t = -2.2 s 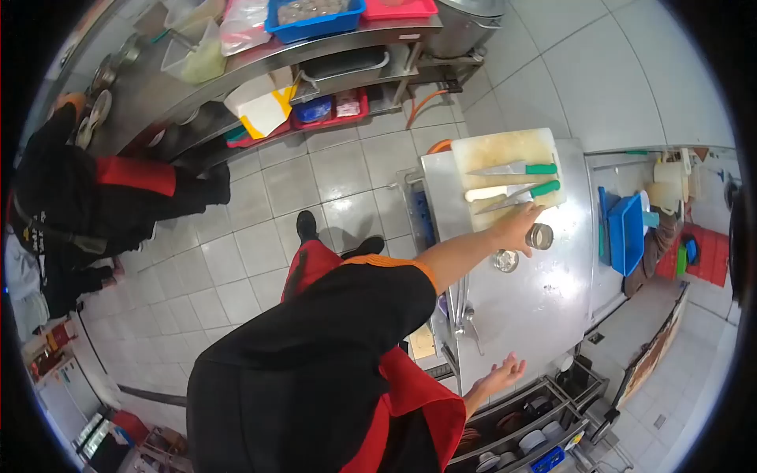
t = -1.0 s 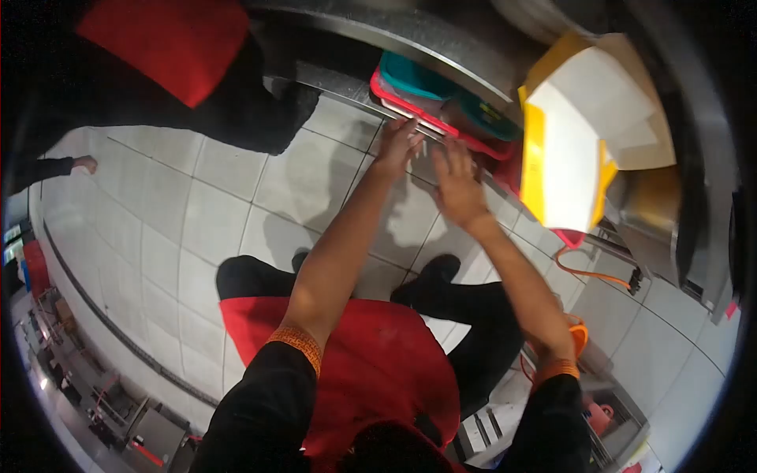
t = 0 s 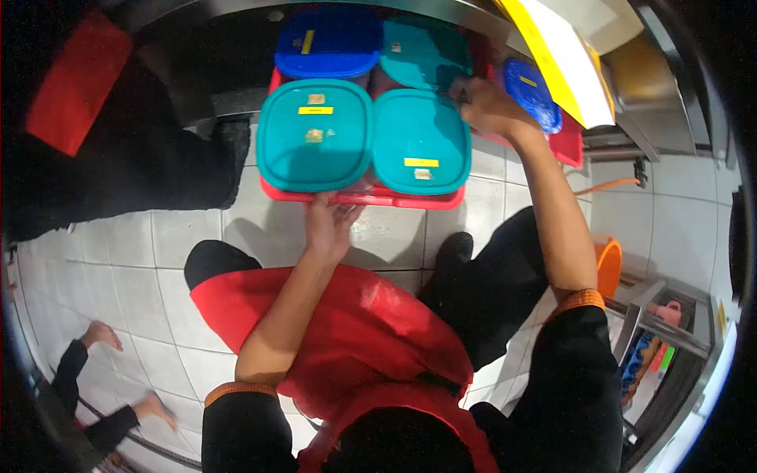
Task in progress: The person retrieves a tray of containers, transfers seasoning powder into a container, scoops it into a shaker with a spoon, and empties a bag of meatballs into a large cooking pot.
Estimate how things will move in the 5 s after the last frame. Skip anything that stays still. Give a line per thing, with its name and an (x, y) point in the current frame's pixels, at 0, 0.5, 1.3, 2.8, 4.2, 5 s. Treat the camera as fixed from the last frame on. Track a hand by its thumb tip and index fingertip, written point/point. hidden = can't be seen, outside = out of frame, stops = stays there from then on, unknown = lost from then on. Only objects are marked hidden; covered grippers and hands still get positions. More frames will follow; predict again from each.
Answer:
red plastic tray: (368, 132) (369, 136) (343, 159) (409, 199) (434, 218) (434, 218)
teal-lidded container with yellow label and two stickers: (315, 135) (314, 140) (266, 174) (386, 144) (388, 168) (388, 168)
teal-lidded container with yellow label and one sticker: (420, 141) (420, 147) (362, 220) (356, 230) (367, 243) (367, 243)
blue-lidded container with yellow label: (329, 44) (328, 47) (321, 79) (463, 176) (457, 197) (457, 197)
translucent plastic seasoning container: (416, 64) (418, 67) (409, 128) (484, 272) hidden hidden
teal lid with small sticker: (425, 54) (424, 60) (411, 123) (491, 268) hidden hidden
left hand: (329, 187)/(340, 183) (329, 193)/(338, 188) (253, 213)/(245, 212) (346, 159)/(340, 140) unknown
right hand: (460, 102)/(452, 92) (459, 126)/(457, 116) (419, 73)/(420, 58) (551, 254)/(547, 246) unknown

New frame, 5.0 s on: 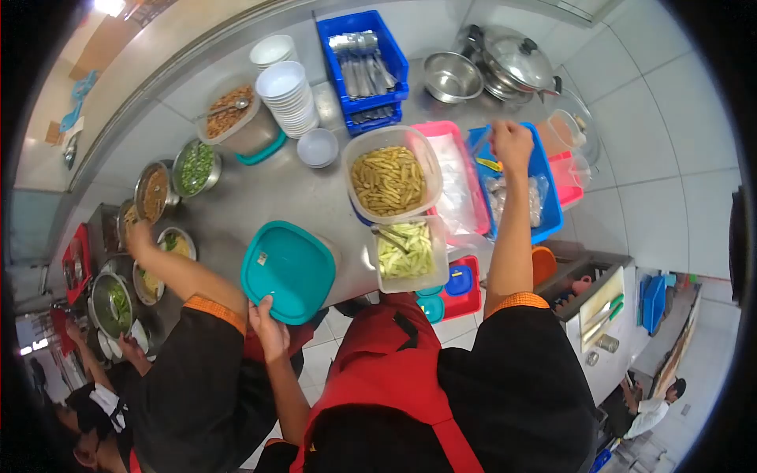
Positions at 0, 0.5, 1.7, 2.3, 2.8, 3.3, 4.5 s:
metal fork: (481, 141) (436, 143) (562, 269) (579, 355) (642, 328) hidden hidden
left hand: (266, 295)/(258, 285) (372, 256)/(358, 232) (353, 250)/(362, 226) (455, 309)/(458, 296) (566, 321)/(559, 318) (445, 370)/(440, 376) (331, 369)/(332, 370)
right hand: (496, 122)/(492, 135) (442, 115)/(452, 132) (560, 271)/(543, 280) (588, 362)/(583, 360) (643, 327)/(641, 325) (668, 309)/(664, 306) (517, 215)/(502, 190)

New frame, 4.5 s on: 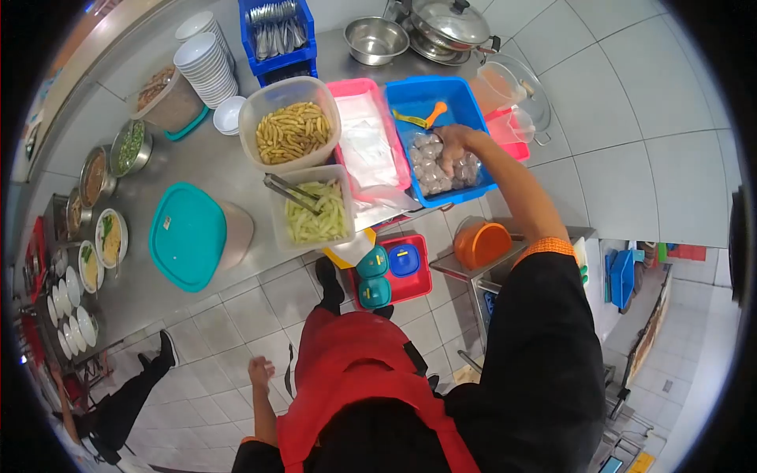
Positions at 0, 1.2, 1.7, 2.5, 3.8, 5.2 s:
translucent plastic seasoning container: (208, 235) (208, 235) (208, 235) (192, 234) (176, 251) (176, 251)
teal lid with small sticker: (187, 236) (187, 236) (187, 236) (154, 226) (182, 250) hidden
red and white seasoning bag: hidden hidden hidden (168, 247) (148, 263) (35, 302)
left hand: (260, 356)/(262, 357) (293, 222)/(288, 242) (212, 310)/(207, 301) (160, 257)/(171, 256) (144, 272)/(140, 267) (37, 306)/(31, 290)
right hand: (452, 172)/(436, 146) (355, 236)/(362, 226) (231, 320)/(226, 299) (156, 274)/(155, 263) (146, 238)/(143, 243) (22, 277)/(26, 276)

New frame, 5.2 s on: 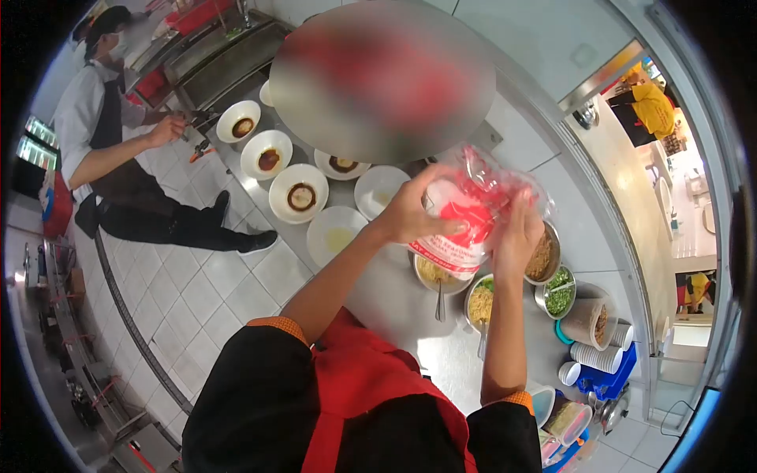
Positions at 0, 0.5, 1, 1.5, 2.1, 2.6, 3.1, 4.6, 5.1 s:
red and white seasoning bag: (465, 221) (456, 130) (452, 120) (448, 106) (452, 100) (454, 101) (449, 99) (552, 223) (561, 432)
left hand: (462, 233)/(462, 179) (425, 106)/(441, 113) (414, 93)/(447, 102) (412, 93)/(453, 100) (409, 86)/(451, 91) (414, 78)/(457, 85) (410, 78)/(450, 83) (566, 222)/(559, 189) (573, 429)/(581, 421)
right hand: (519, 193)/(501, 183) (465, 64)/(469, 87) (437, 53)/(450, 71) (433, 52)/(447, 66) (433, 45)/(449, 58) (440, 43)/(451, 57) (433, 38)/(445, 47) (594, 249)/(585, 221) (575, 455)/(583, 437)

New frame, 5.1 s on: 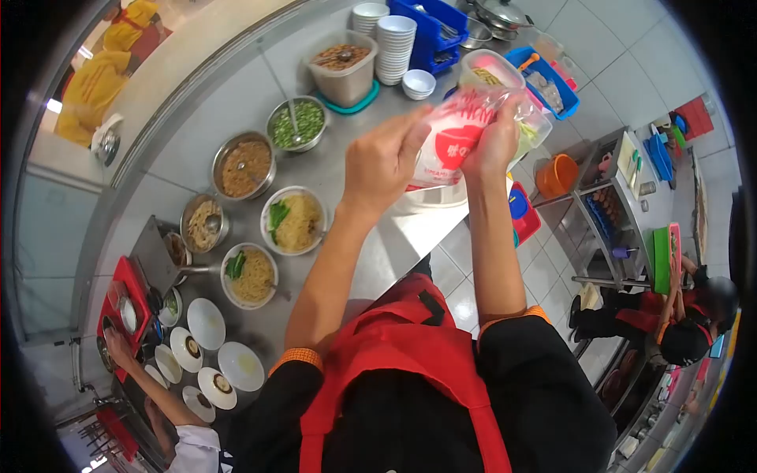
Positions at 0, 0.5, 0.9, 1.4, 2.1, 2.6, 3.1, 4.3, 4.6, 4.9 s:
teal lid with small sticker: (455, 140) (455, 140) (455, 140) (455, 140) (456, 133) (413, 149) (418, 151) (426, 143) (424, 137) (425, 129)
red and white seasoning bag: (452, 140) (459, 148) (421, 153) (408, 156) (404, 152) hidden hidden hidden hidden hidden
left hand: (429, 131)/(422, 110) (426, 150)/(423, 137) (396, 172)/(406, 149) (396, 183)/(397, 159) (436, 170)/(429, 162) (370, 127)/(366, 133) (380, 123)/(377, 140) (402, 128)/(397, 140) (411, 136)/(402, 142) (410, 125)/(400, 137)
right hand: (516, 101)/(480, 87) (490, 94)/(470, 103) (451, 135)/(448, 137) (460, 149)/(458, 133) (461, 166)/(460, 154) (459, 189)/(453, 175) (447, 193)/(432, 157) (434, 191)/(414, 125) (428, 139)/(417, 116) (415, 165)/(415, 119)

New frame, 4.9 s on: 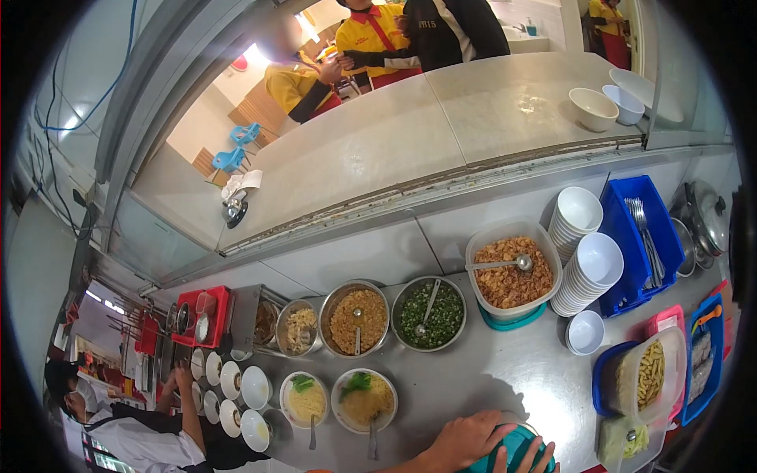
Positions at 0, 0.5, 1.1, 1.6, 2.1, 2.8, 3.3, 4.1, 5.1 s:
teal lid with small sticker: (505, 456) (506, 457) (499, 455) (496, 457) (497, 465) (491, 472) (491, 470) (497, 472) (516, 469)
left hand: (510, 426)/(493, 425) (494, 443)/(494, 430) (498, 423)/(484, 430) (533, 409)/(518, 422) (522, 412)/(510, 425) (504, 418)/(492, 430) (504, 418)/(492, 430) (556, 407)/(540, 413) (532, 431)/(514, 433)
right hand: outside/(505, 443) outside/(508, 443) outside/(510, 440) outside/(507, 441) outside/(508, 440) (547, 432)/(545, 446) (546, 431)/(544, 445) (549, 430)/(539, 441) outside/(570, 457)

